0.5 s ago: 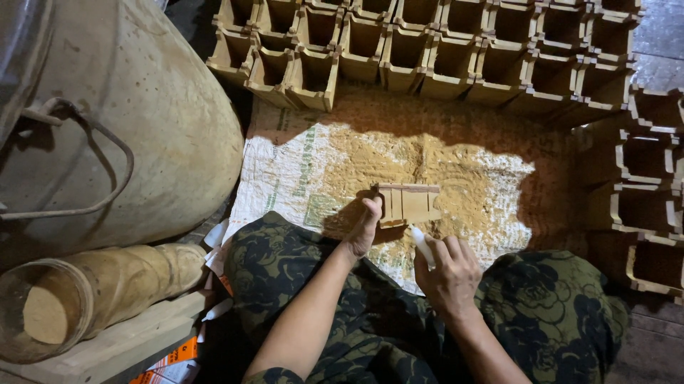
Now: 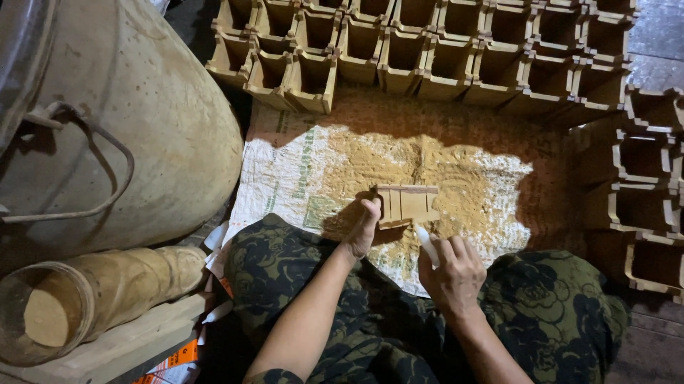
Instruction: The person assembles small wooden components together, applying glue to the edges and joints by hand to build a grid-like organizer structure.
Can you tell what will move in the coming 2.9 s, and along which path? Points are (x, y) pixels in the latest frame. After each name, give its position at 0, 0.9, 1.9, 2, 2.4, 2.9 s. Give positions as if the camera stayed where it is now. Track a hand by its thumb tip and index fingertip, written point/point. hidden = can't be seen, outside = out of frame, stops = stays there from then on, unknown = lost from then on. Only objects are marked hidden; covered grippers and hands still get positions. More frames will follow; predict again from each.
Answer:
small grooved wooden box: (407, 204) (406, 204) (407, 204) (407, 205) (405, 203) (383, 175)
small white glue bottle: (427, 245) (439, 244) (452, 239) (459, 236) (523, 187) (537, 198)
left hand: (366, 198)/(377, 191) (366, 201)/(378, 193) (369, 202)/(380, 193) (369, 201)/(380, 193) (367, 196)/(375, 199) (386, 234)/(384, 184)
right hand: (426, 241)/(433, 245) (438, 240)/(445, 247) (454, 244)/(458, 243) (457, 240)/(464, 238) (514, 194)/(525, 191) (533, 204)/(546, 195)

